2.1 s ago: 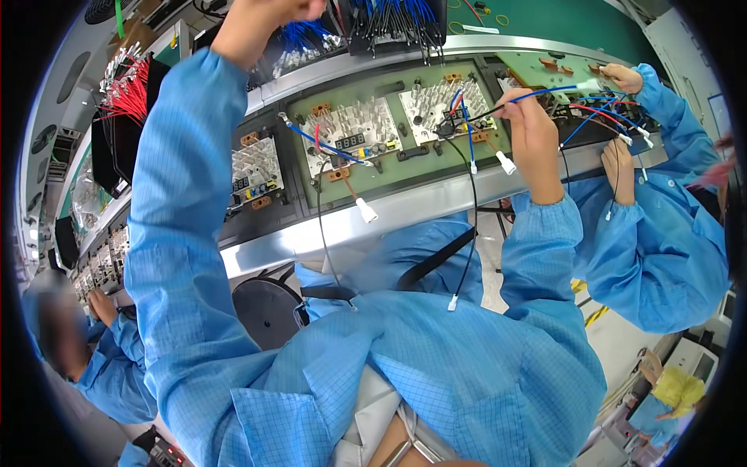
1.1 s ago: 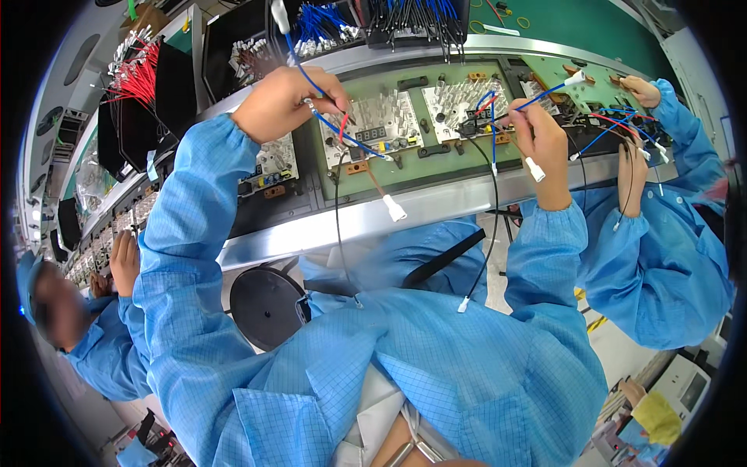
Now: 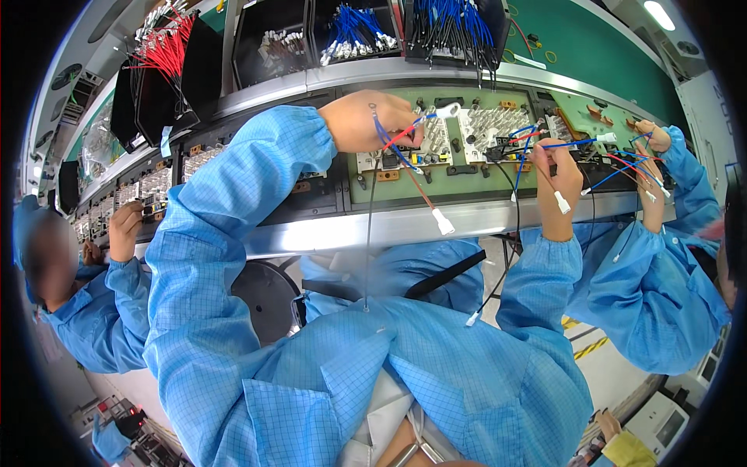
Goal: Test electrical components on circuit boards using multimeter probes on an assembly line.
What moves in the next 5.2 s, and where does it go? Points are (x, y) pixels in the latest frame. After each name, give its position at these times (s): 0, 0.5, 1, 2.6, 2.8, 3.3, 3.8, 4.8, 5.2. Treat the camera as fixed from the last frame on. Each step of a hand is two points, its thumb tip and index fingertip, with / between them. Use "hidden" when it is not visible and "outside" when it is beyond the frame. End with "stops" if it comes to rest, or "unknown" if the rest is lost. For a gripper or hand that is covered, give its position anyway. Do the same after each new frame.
blue wire with white connector: (563, 145) (563, 143) (575, 159) hidden hidden hidden hidden hidden hidden
blue wire with white connector: (423, 118) (433, 133) (386, 128) (386, 128) (386, 128) (386, 128) hidden hidden hidden
red wire with ring terminal: hidden hidden hidden hidden hidden (118, 115) (184, 201) (197, 210) (196, 211)
red wire with ring terminal: hidden hidden hidden hidden hidden (121, 117) (183, 202) (196, 212) (195, 212)
left hand: (411, 143)/(410, 139) (407, 151)/(413, 145) (347, 101)/(367, 93) (165, 63)/(163, 66) (143, 58)/(144, 57) (101, 117)/(114, 108) (206, 209)/(215, 203) (215, 218)/(224, 212) (213, 218)/(223, 212)
right hand: (537, 146)/(539, 144) (536, 145)/(538, 145) (544, 157)/(548, 157) unknown

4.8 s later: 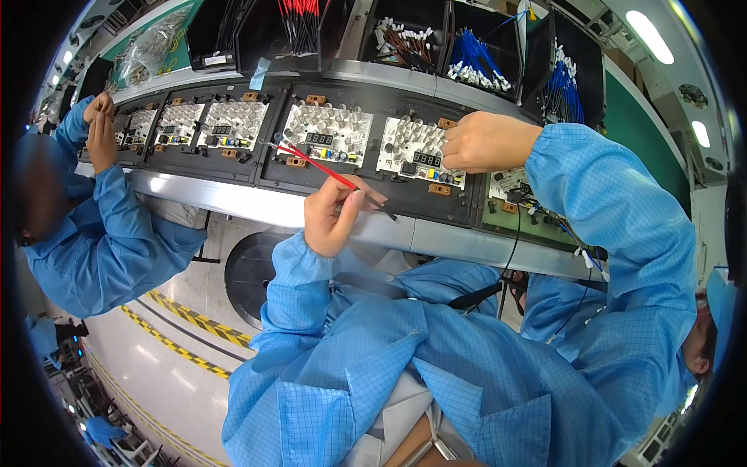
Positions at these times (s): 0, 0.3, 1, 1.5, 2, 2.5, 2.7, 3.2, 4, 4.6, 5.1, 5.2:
red wire with ring terminal: (330, 172) (328, 172) (304, 152) (265, 128) (405, 62) (429, 44) (435, 46) (440, 50) (427, 116) (403, 142) (392, 131) (392, 131)
red wire with ring terminal: (328, 173) (326, 173) (304, 153) (259, 145) (230, 126) (247, 122) (251, 127) (248, 134) (247, 134) (265, 139) (268, 116) (268, 116)
left hand: (356, 189)/(364, 186) (353, 189)/(362, 186) (346, 173)/(354, 166) (305, 152)/(308, 151) (261, 132)/(264, 127) (274, 136)/(278, 129) (275, 139)/(277, 132) (277, 141)/(280, 133) (283, 144)/(286, 134) (293, 140)/(289, 130) (263, 161)/(266, 149) (272, 180)/(277, 170)
right hand: (462, 166)/(463, 160) (465, 163)/(463, 160) (450, 159)/(456, 148) (372, 154)/(383, 146) (410, 143)/(413, 141) (425, 143)/(426, 140) (430, 140)/(430, 138) (428, 141)/(425, 138) (420, 166)/(417, 160) (422, 173)/(414, 166) (425, 88)/(413, 83) (410, 58)/(405, 55)

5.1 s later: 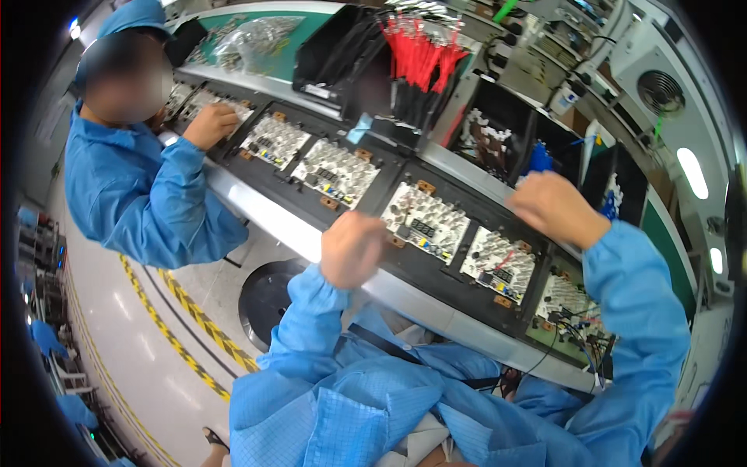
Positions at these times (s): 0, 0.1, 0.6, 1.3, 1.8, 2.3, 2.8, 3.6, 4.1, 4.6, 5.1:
brown wire with white connector: hidden hidden hidden hidden hidden hidden hidden (356, 244) (608, 194) (618, 212) (613, 216)
brown wire with white connector: hidden hidden hidden hidden hidden hidden hidden (380, 333) (382, 236) (391, 234) (389, 236)
left hand: (374, 231)/(383, 223) (376, 250)/(386, 245) (382, 261)/(392, 256) (370, 258)/(377, 253) (357, 246)/(368, 243) (362, 248)/(372, 246) (393, 264)/(402, 264) (396, 296)/(406, 251) (402, 238)/(409, 237) (412, 236)/(416, 232) (410, 236)/(415, 230)
right hand: (522, 213)/(514, 206) (516, 179)/(511, 174) (478, 153)/(492, 151) (484, 145)/(488, 148) (464, 145)/(467, 145) (475, 121)/(476, 121) (561, 112)/(562, 121) (466, 277)/(455, 269) (595, 204)/(574, 205) (596, 229)/(583, 234) (586, 238)/(575, 240)

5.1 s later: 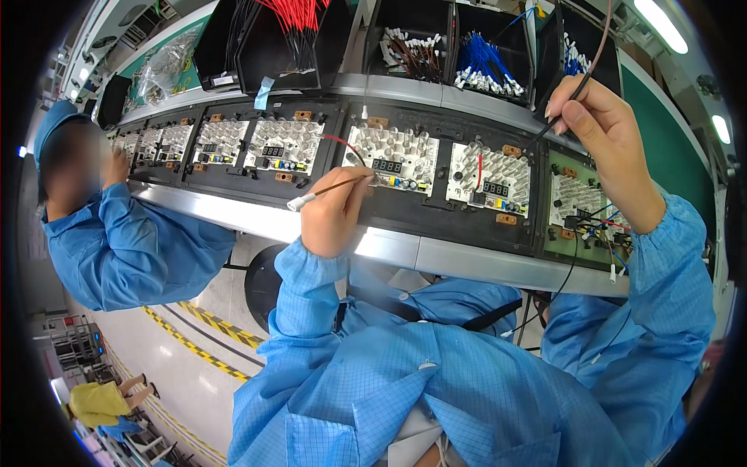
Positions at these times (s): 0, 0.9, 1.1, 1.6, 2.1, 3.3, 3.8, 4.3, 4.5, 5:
brown wire with white connector: (591, 68) (514, 172) (510, 177) (511, 187) (511, 186) (514, 213) (504, 215) (508, 205) stops
brown wire with white connector: (330, 188) (352, 207) (345, 204) (334, 195) (338, 182) (368, 162) stops
left hand: (364, 179)/(366, 171) (373, 175)/(374, 170) (368, 175)/(368, 169) (371, 176)/(367, 171) (373, 174)/(374, 166) (355, 206)/(358, 196) (357, 213)/(360, 206) (346, 222)/(348, 223) (354, 229)/(340, 245) (353, 224)/(341, 242)
right hand: (565, 104)/(554, 117) (508, 201)/(504, 197) (506, 199)/(503, 193) (506, 200)/(501, 197) (508, 195)/(503, 191) (510, 205)/(501, 200) (512, 202)/(499, 195) (689, 66)/(686, 63) (713, 139)/(712, 140) (681, 197)/(681, 191)

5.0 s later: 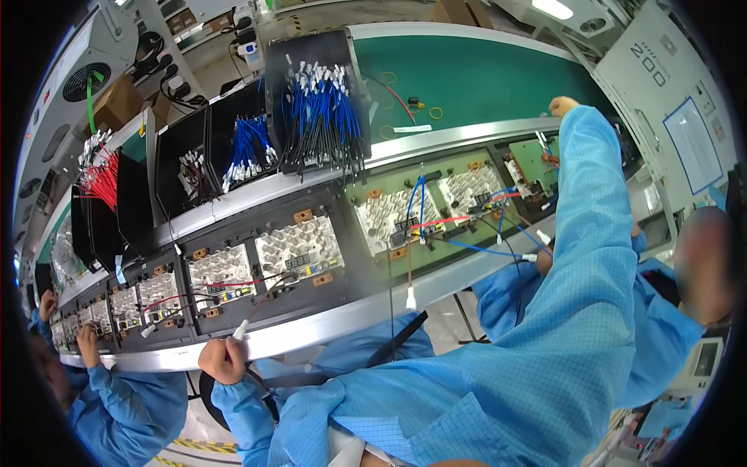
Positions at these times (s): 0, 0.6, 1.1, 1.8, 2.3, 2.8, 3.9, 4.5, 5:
left hand: (228, 337)/(228, 354) (231, 335)/(234, 347) (227, 336)/(231, 349) (229, 336)/(230, 344) (236, 343)/(234, 349) (246, 351)/(238, 359) (240, 351)/(235, 354) (236, 351)/(233, 355) (107, 286)/(111, 272)
right hand: (553, 114)/(551, 108) (550, 117)/(545, 108) (547, 110)/(545, 104) (541, 37)/(535, 30) (268, 129)/(266, 113) (241, 262)/(234, 256) (256, 259)/(241, 258) (249, 257)/(232, 256) (235, 140)/(238, 132)

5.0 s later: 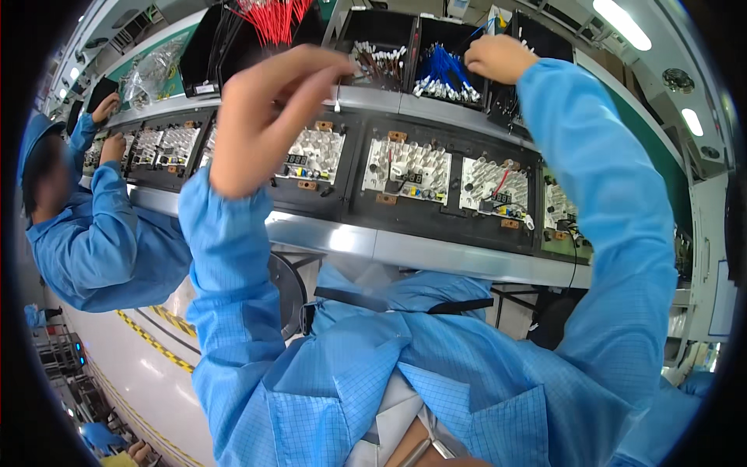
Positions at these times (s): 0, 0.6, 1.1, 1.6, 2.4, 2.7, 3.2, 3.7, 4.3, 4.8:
blue two-lead wire with ring terminal: hidden hidden hidden (435, 31) hidden hidden (660, 371) (642, 383) (648, 346) (568, 226)
blue two-lead wire with ring terminal: hidden hidden hidden hidden hidden hidden (470, 91) (424, 168) (413, 170) (408, 170)
left hand: (325, 87)/(340, 78) (341, 83)/(338, 81) (370, 50)/(364, 61) (372, 52)/(368, 48) outside outside (445, 96)/(449, 91) (417, 171)/(415, 164) (406, 174)/(406, 169) (401, 177)/(408, 171)
right hand: (473, 67)/(474, 63) (432, 78)/(448, 74) (437, 61)/(448, 66) (452, 32)/(457, 46) outside unknown

